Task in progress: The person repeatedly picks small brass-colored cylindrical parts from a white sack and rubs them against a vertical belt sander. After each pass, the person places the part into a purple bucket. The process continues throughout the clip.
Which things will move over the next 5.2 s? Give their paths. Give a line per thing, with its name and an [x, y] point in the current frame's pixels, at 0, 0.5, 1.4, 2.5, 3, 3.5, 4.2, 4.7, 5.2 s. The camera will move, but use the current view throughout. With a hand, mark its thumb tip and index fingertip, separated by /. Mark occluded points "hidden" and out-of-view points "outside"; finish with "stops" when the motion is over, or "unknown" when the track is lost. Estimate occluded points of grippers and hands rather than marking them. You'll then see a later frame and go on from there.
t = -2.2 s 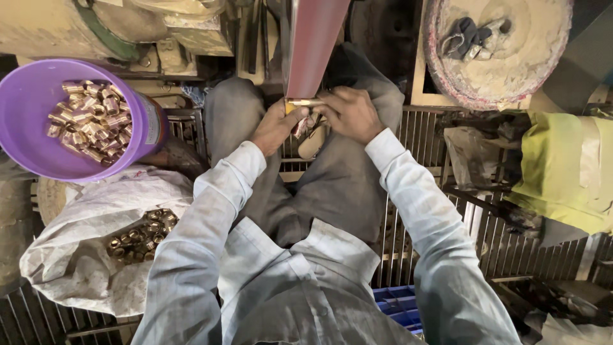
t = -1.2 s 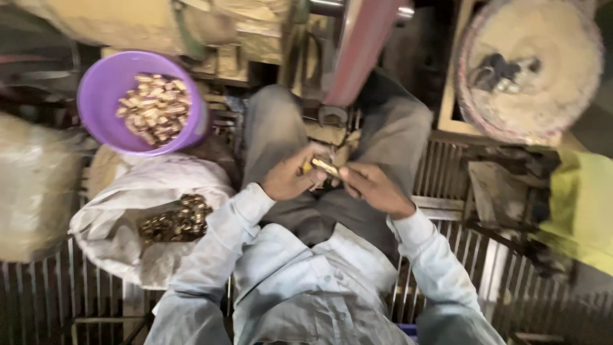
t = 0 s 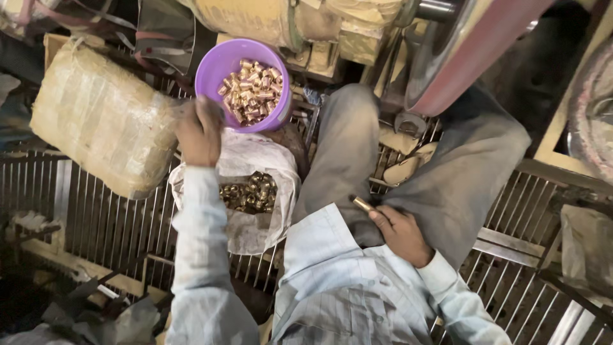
long brass holding rod: [365, 205] [371, 203] [370, 223] [375, 215] [373, 220] [378, 211] [372, 210] [372, 203] [379, 210]
small brass cylindrical fitting: hidden hidden [344, 219] [363, 206] [365, 205] [366, 203] [363, 201] [364, 197] [365, 194]
yellow and red rag pad: hidden hidden [327, 216] [359, 199] hidden hidden hidden hidden [367, 185]
left hand: [205, 101]/[215, 113] [268, 190]/[253, 181] [345, 230]/[343, 207] [364, 201]/[366, 199] [369, 206]/[367, 205] [366, 191]/[365, 193] [363, 188]/[363, 192] [366, 182]/[367, 188] [364, 179]/[365, 185]
right hand: [373, 213]/[373, 210] [376, 211]/[375, 208] [375, 234]/[382, 214] [375, 223]/[385, 209] [382, 219]/[372, 222] [371, 216]/[376, 206] [372, 212]/[375, 207] [373, 208]/[380, 201] [382, 202]/[367, 213]

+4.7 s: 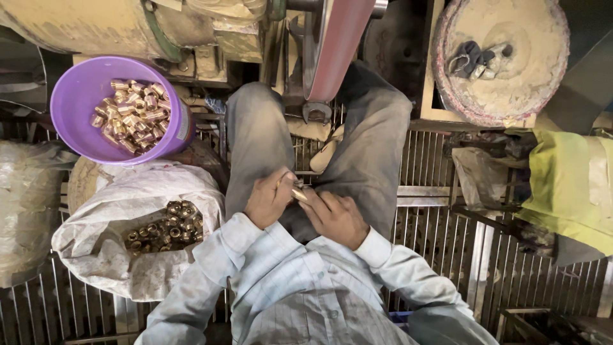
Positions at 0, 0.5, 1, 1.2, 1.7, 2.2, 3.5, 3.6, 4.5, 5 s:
long brass holding rod: [301, 196] [311, 200] [305, 199] [306, 200] [321, 202] [322, 209] [342, 184] [342, 184] [345, 193] [342, 206]
small brass cylindrical fitting: [292, 193] [292, 190] [290, 187] [280, 182] [280, 194] [296, 203] [310, 199] [310, 199] [298, 188] [302, 188]
yellow and red rag pad: hidden [292, 180] [287, 191] [280, 190] [286, 198] [300, 204] [294, 204] [294, 204] [298, 210] [304, 216]
left hand: [290, 177]/[293, 182] [287, 175]/[290, 180] [281, 170]/[292, 179] [268, 162]/[287, 176] [272, 170]/[295, 181] [289, 184]/[307, 186] [310, 209]/[309, 184] [310, 208]/[309, 184] [292, 189]/[305, 192] [297, 191]/[316, 194]
right hand: [303, 201]/[308, 192] [311, 192]/[300, 207] [318, 203]/[305, 214] [319, 206]/[305, 214] [311, 214]/[315, 208] [307, 211]/[308, 197] [326, 198]/[318, 199] [327, 197]/[318, 198] [353, 198]/[350, 190] [340, 218]/[342, 210]

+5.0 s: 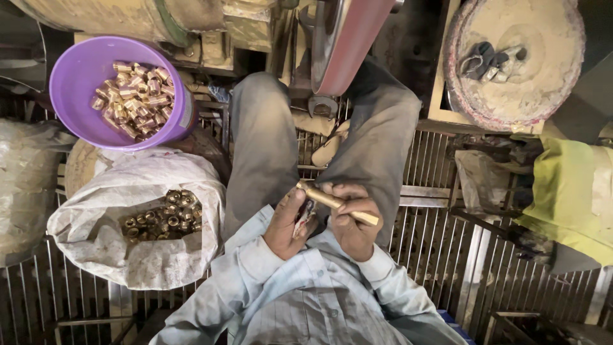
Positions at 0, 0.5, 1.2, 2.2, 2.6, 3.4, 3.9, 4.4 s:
long brass holding rod: [343, 206] [340, 214] [339, 203] [322, 209] [305, 190] [306, 185] [319, 189] [335, 190]
yellow and red rag pad: [304, 215] [305, 216] [303, 208] [291, 205] [292, 198] [296, 197] stops
left hand: [298, 189]/[317, 193] [296, 193]/[315, 191] [300, 189]/[311, 181] [290, 174]/[300, 187] [289, 165]/[302, 180] [286, 167]/[298, 177] [283, 166]/[299, 174] [290, 175]/[308, 159]
right hand: [341, 219]/[343, 210] [323, 216]/[335, 209] [320, 208]/[324, 206] [317, 225]/[311, 190] [315, 219]/[310, 187] [307, 192]/[302, 175] [310, 198]/[308, 178] [329, 199]/[333, 182]

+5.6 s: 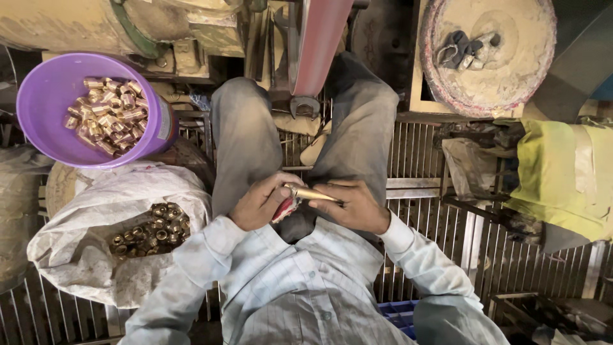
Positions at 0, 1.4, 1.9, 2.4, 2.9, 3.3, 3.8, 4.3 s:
long brass holding rod: [318, 196] [325, 136] [324, 104] stops
small brass cylindrical fitting: [297, 192] [311, 132] [309, 101] stops
yellow and red rag pad: [284, 206] [307, 160] [312, 127] stops
left hand: [288, 188]/[299, 185] [314, 139]/[321, 137] [313, 109]/[319, 111] stops
right hand: [313, 205]/[315, 187] [331, 143]/[335, 132] [330, 111]/[330, 100] [329, 111]/[330, 99] stops

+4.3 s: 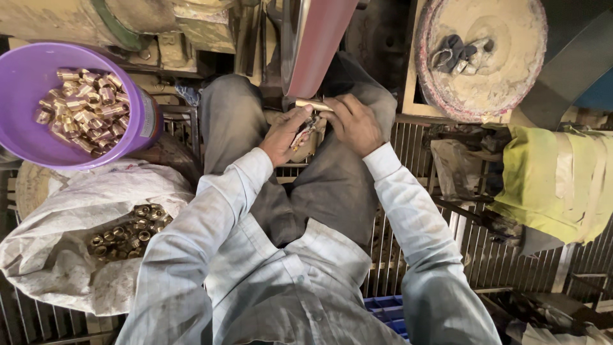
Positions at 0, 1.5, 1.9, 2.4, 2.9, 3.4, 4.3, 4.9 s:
long brass holding rod: [320, 106] [319, 194] [310, 201] [301, 205] [296, 199] [323, 198] [319, 120] [317, 103]
small brass cylindrical fitting: [302, 103] [293, 188] [290, 192] [286, 198] [286, 194] [298, 188] [301, 117] [300, 101]
yellow and red rag pad: [304, 131] [283, 198] [285, 199] [282, 208] [282, 203] [277, 192] [292, 127] [295, 112]
left hand: [307, 108]/[311, 118] [291, 193]/[296, 183] [293, 195]/[297, 185] [283, 184]/[285, 190] [285, 177]/[287, 186] [275, 186]/[283, 172] [300, 124]/[304, 122] [300, 105]/[304, 109]
right hand: [324, 114]/[327, 99] [326, 207]/[330, 186] [319, 215]/[322, 194] [303, 220]/[308, 201] [307, 205]/[300, 212] [321, 210]/[327, 192] [325, 129]/[328, 117] [321, 109]/[326, 99]

